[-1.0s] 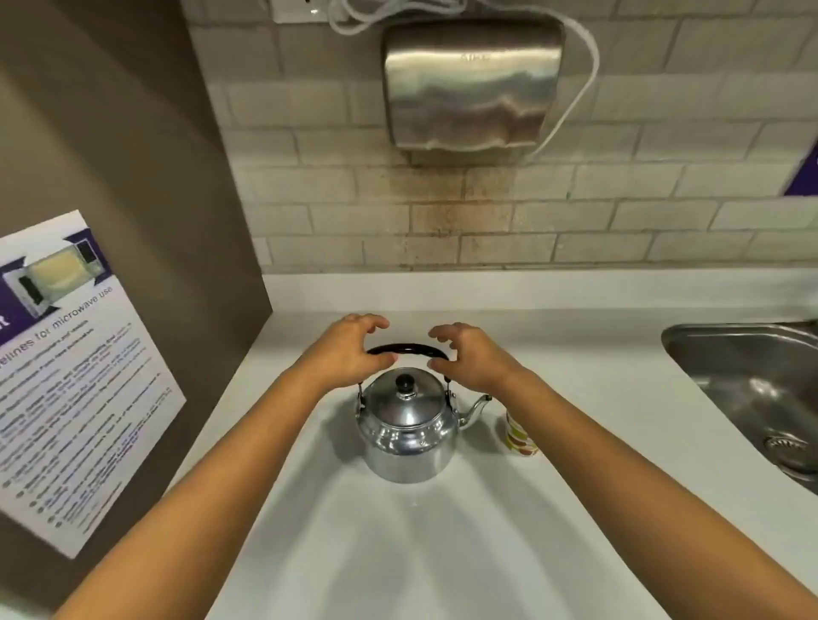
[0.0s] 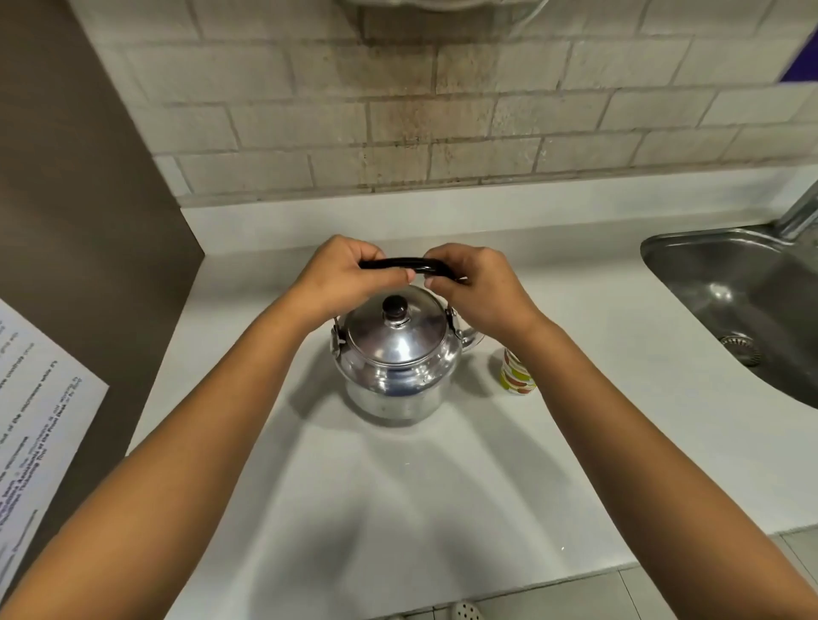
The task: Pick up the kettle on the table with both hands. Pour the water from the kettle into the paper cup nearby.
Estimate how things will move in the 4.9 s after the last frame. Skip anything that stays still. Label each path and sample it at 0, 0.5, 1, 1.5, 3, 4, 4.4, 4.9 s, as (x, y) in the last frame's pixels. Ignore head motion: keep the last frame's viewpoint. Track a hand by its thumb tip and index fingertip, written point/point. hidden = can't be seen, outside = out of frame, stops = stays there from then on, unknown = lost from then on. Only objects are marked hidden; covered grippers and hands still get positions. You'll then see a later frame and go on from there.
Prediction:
silver kettle with black handle: (396, 352) (402, 337) (411, 343) (430, 348) (445, 318) (446, 313) stops
left hand: (412, 275)/(391, 285) (418, 247)/(397, 259) (440, 261)/(420, 271) (479, 271)/(452, 280) (548, 267)/(510, 266) (551, 263)/(512, 262) stops
right hand: (424, 280)/(415, 265) (439, 322)/(443, 284) (435, 365)/(457, 312) (450, 381)/(474, 332) (453, 366)/(480, 327) (450, 361)/(477, 324) stops

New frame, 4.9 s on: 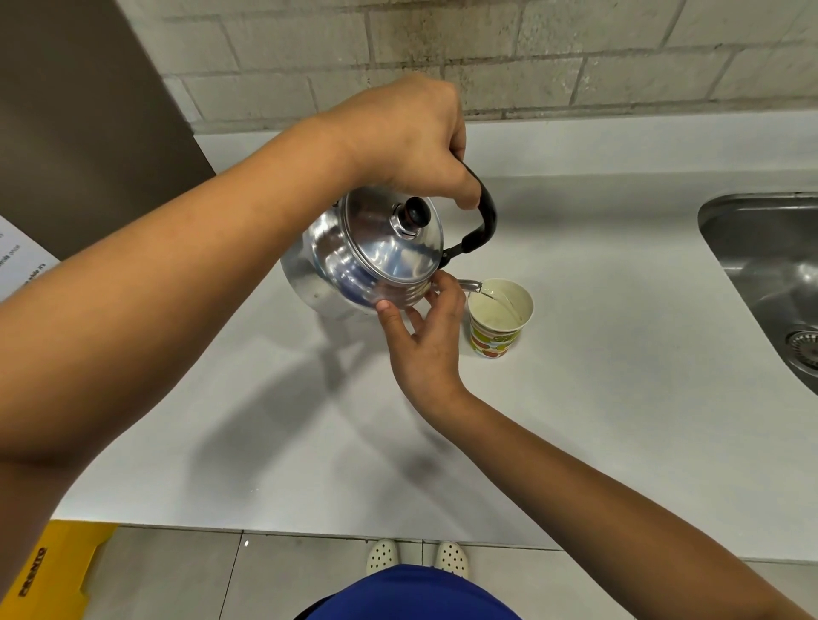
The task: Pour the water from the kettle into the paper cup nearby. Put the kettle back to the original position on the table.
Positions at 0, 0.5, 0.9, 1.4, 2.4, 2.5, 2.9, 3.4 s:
silver kettle with black handle: (371, 248) (368, 246) (368, 247) (357, 264) (338, 313) stops
left hand: (487, 199)/(448, 193) (486, 195)/(446, 192) (491, 200)/(448, 194) (430, 200)/(397, 206) (356, 242)/(320, 254) (355, 244)/(318, 257) (347, 244)/(320, 259) (318, 216)/(323, 230)
right hand: (379, 302)/(424, 269) (376, 300)/(422, 267) (375, 302)/(422, 268) (371, 317)/(415, 277) (364, 347)/(392, 303) (364, 348)/(391, 303) (363, 348)/(386, 304) (367, 335)/(387, 297)

